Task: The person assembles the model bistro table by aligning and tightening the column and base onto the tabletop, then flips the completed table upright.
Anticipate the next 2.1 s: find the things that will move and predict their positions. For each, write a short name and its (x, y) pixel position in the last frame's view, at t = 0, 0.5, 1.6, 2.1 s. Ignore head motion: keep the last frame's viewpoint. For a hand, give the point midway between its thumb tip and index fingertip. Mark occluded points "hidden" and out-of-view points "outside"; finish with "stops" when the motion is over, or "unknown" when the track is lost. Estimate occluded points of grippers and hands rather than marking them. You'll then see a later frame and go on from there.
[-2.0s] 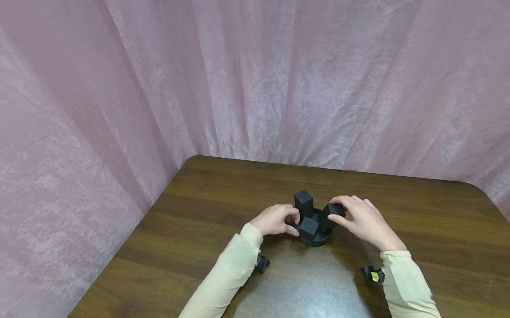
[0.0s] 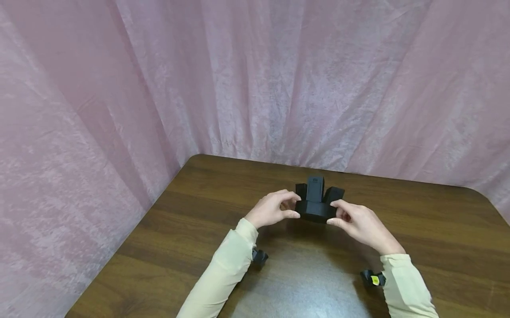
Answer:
black three-legged model table: (316, 203) (315, 210) (313, 225) (314, 228)

